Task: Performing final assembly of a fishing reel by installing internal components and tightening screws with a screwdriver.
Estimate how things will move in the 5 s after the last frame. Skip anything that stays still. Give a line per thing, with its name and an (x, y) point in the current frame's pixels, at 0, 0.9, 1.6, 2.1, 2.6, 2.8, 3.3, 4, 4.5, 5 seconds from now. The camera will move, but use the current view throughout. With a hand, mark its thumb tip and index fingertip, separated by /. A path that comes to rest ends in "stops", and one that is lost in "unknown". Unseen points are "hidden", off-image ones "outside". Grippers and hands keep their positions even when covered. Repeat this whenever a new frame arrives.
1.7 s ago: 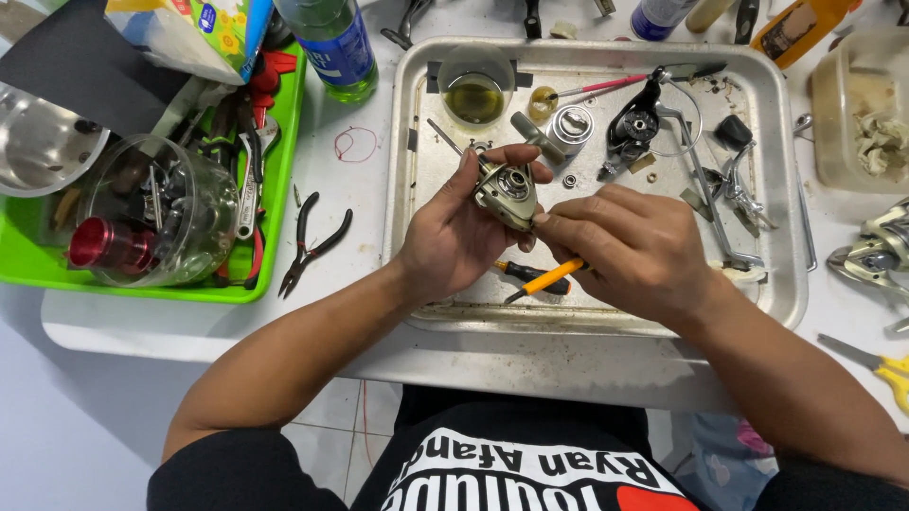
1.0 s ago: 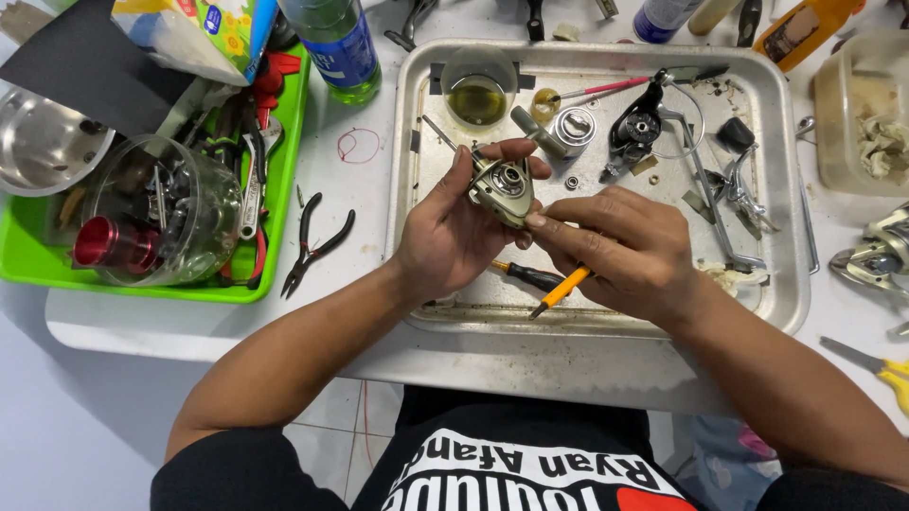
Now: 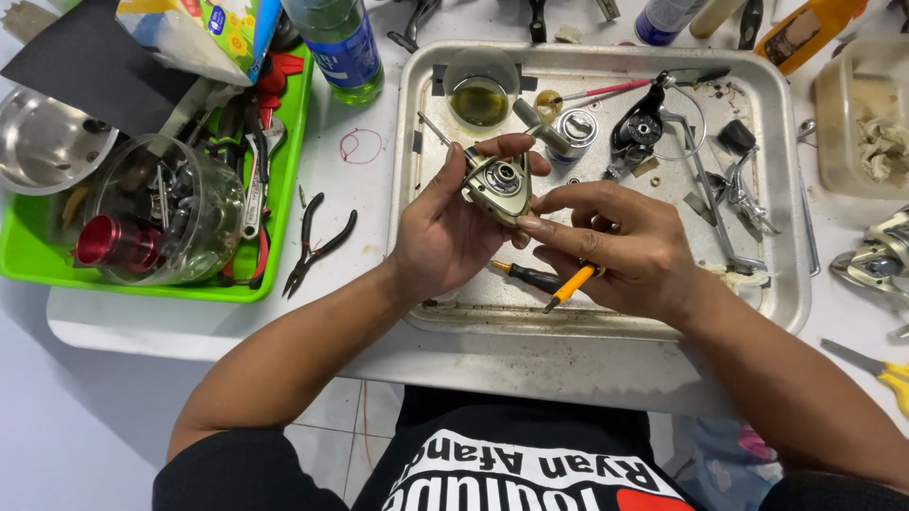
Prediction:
silver fishing reel body: (498, 186) (478, 167) (471, 161) (490, 179) (493, 182) (495, 185) (498, 185) (496, 182) (490, 172) (472, 155)
screwdriver with orange shaft and yellow handle: (581, 277) (555, 271) (628, 214) (603, 207) (595, 213) (596, 215) (606, 234) (590, 221) (592, 223) (573, 216)
left hand: (458, 147)/(528, 145) (430, 132)/(505, 123) (425, 122)/(498, 115) (472, 137)/(517, 137) (476, 141)/(523, 142) (482, 147)/(525, 146) (517, 188)/(538, 165) (515, 190)/(532, 162) (509, 182)/(526, 155) (478, 155)/(507, 128)
right hand: (540, 251)/(526, 226) (522, 237)/(510, 205) (622, 229)/(635, 180) (613, 216)/(594, 196) (608, 219)/(581, 203) (608, 220)/(585, 205) (611, 256)/(634, 227) (593, 235)/(611, 217) (575, 249)/(590, 192) (567, 251)/(592, 197)

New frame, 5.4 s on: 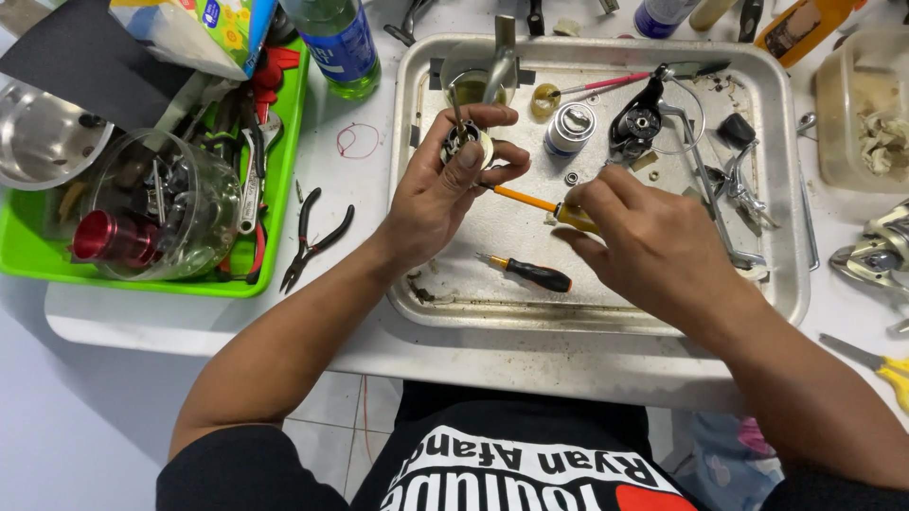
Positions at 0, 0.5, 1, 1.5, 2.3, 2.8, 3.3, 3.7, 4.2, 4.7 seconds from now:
silver fishing reel body: (467, 146) (464, 144) (456, 141) (461, 145) (465, 150) (427, 114) (458, 148) (470, 160) (485, 175) (488, 186)
screwdriver with orange shaft and yellow handle: (562, 212) (560, 200) (554, 191) (550, 198) (565, 214) (567, 239) (571, 217) stops
small silver metal bushing: (571, 179) (571, 179) (571, 179) (571, 179) (571, 179) (571, 179) (571, 179) (558, 176) (565, 172) (536, 200)
left hand: (473, 148)/(500, 122) (468, 142)/(493, 123) (462, 137)/(485, 122) (463, 140)/(489, 128) (472, 155)/(493, 136) (460, 127)/(453, 100) (496, 158)/(482, 130) (494, 173)/(483, 149) (513, 191)/(507, 167) (530, 209)/(537, 185)
right hand: (565, 230)/(580, 202) (553, 206)/(576, 195) (551, 195)/(565, 175) (548, 202)/(553, 188) (549, 231)/(549, 215) (571, 253)/(571, 235) (574, 190)/(578, 171) (559, 189)/(571, 171) (577, 188)/(580, 165) (541, 200)/(549, 184)

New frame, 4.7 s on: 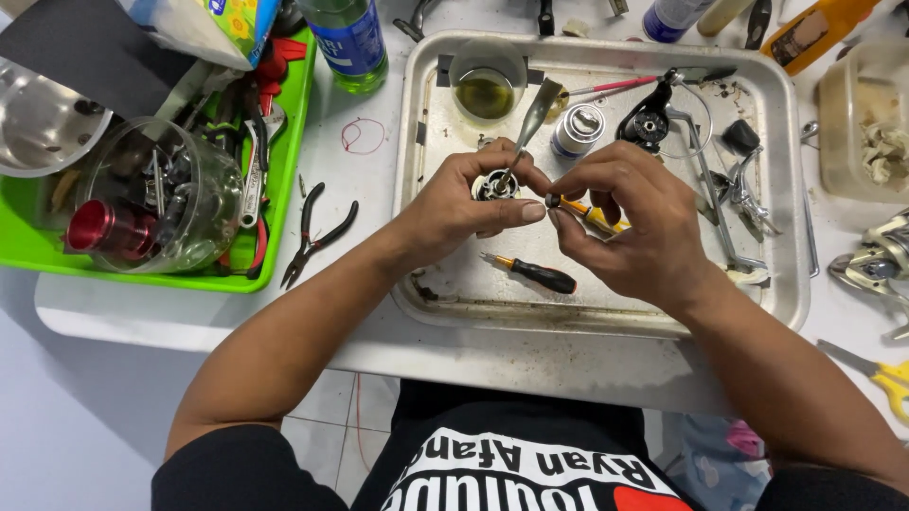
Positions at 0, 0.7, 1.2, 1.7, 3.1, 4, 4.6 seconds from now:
silver fishing reel body: (497, 186) (453, 138) (471, 159) (489, 187) (482, 176) (484, 184) (483, 192)
small black ring bearing: (504, 175) (504, 175) (512, 161) (533, 168) (531, 172) (537, 179) (539, 184)
left hand: (540, 210)/(546, 186) (496, 147)/(498, 136) (514, 171)/(508, 142) (534, 185)/(524, 158) (524, 186)/(514, 174) (533, 189)/(526, 175) (535, 198)/(526, 183)
right hand: (551, 201)/(559, 185) (531, 161)/(536, 150) (511, 174)/(517, 163) (545, 170)/(534, 161) (532, 178)/(532, 177) (549, 181)/(546, 180) (557, 190)/(553, 170)

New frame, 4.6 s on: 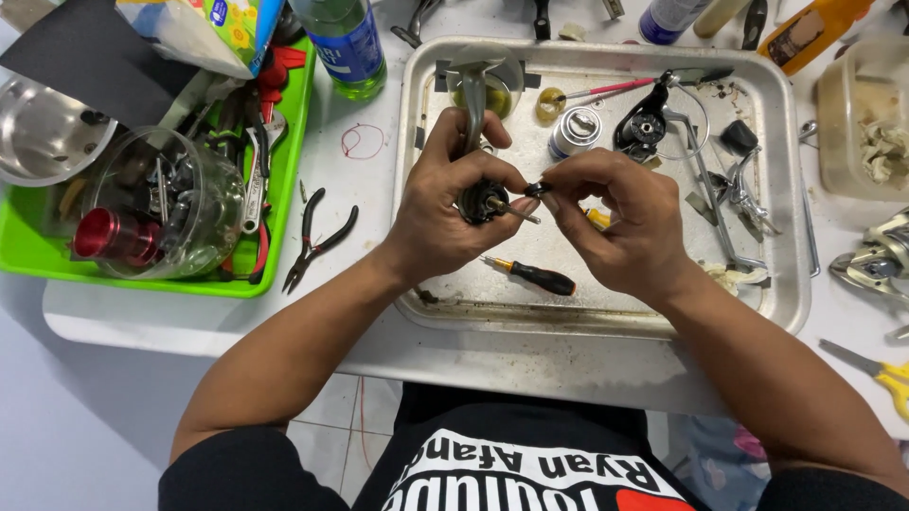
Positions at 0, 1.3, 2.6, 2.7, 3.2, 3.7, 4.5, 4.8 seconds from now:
silver fishing reel body: (480, 197) (509, 199) (506, 203) (506, 203) (507, 211) (520, 199) (530, 190) (522, 199)
small black ring bearing: (535, 189) (538, 204) (523, 216) (523, 216) (521, 227) (540, 199) (548, 178) (535, 190)
left hand: (532, 202)/(522, 188) (523, 229)/(537, 182) (510, 212)/(528, 182) (508, 212)/(526, 183) (513, 219)/(529, 188) (525, 230)/(543, 177) (528, 203)/(550, 156) (521, 211)/(543, 170)
right hand: (554, 194)/(549, 175) (527, 220)/(546, 189) (541, 213)/(532, 189) (539, 213)/(531, 185) (531, 225)/(534, 194) (554, 200)/(550, 161) (552, 202)/(565, 192) (547, 202)/(550, 204)

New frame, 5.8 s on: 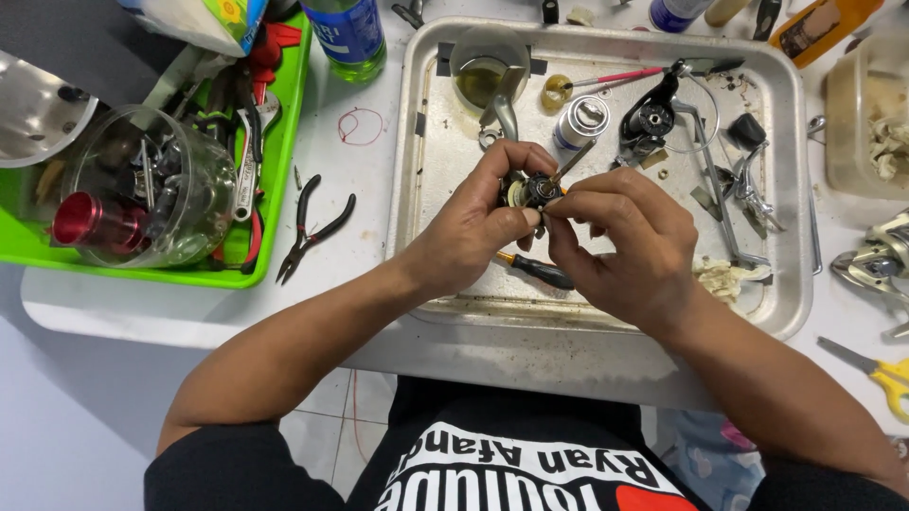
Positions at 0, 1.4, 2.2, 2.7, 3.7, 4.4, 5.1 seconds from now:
silver fishing reel body: (528, 196) (528, 197) (530, 197) (528, 175) (524, 186) (523, 189) (534, 216)
small black ring bearing: (544, 189) (545, 191) (541, 191) (538, 165) (530, 179) (529, 176) (544, 205)
left hand: (530, 215)/(548, 170) (529, 220)/(549, 181) (525, 218)/(548, 174) (525, 198)/(543, 144) (530, 216)/(536, 158) (543, 245)/(545, 147) (521, 257)/(550, 194)
right hand: (555, 197)/(552, 202) (556, 200)/(545, 210) (555, 216)/(572, 199) (533, 219)/(550, 209) (529, 228)/(545, 219) (552, 218)/(567, 212) (592, 205)/(608, 170)

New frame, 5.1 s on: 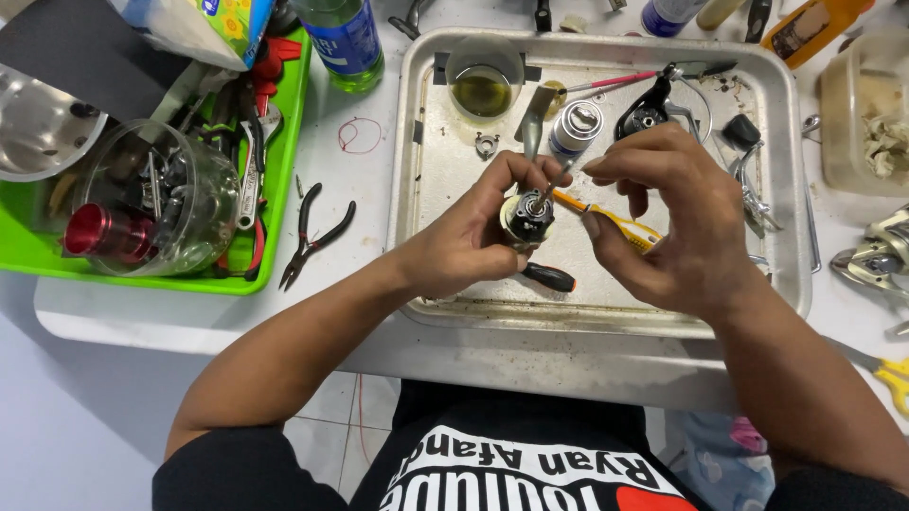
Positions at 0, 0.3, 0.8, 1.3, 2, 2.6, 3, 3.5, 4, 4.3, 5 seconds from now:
silver fishing reel body: (527, 219) (535, 227) (533, 230) stops
small black ring bearing: (537, 207) (560, 222) hidden hidden hidden hidden hidden hidden hidden hidden hidden
left hand: (516, 259)/(542, 197) (528, 263)/(564, 213) (544, 267)/(564, 217) (542, 272)/(567, 221) (543, 276)/(568, 221) (530, 274)/(571, 225) (522, 265)/(573, 223) stops
right hand: (584, 207)/(597, 173) (583, 233)/(585, 194) (575, 234)/(584, 220) (576, 236)/(600, 236) (579, 238)/(582, 223) (578, 239)/(599, 228) (577, 232)/(591, 224) (584, 241)/(582, 218) (577, 236)/(600, 235) (577, 240)/(596, 230) (583, 242)/(591, 233)

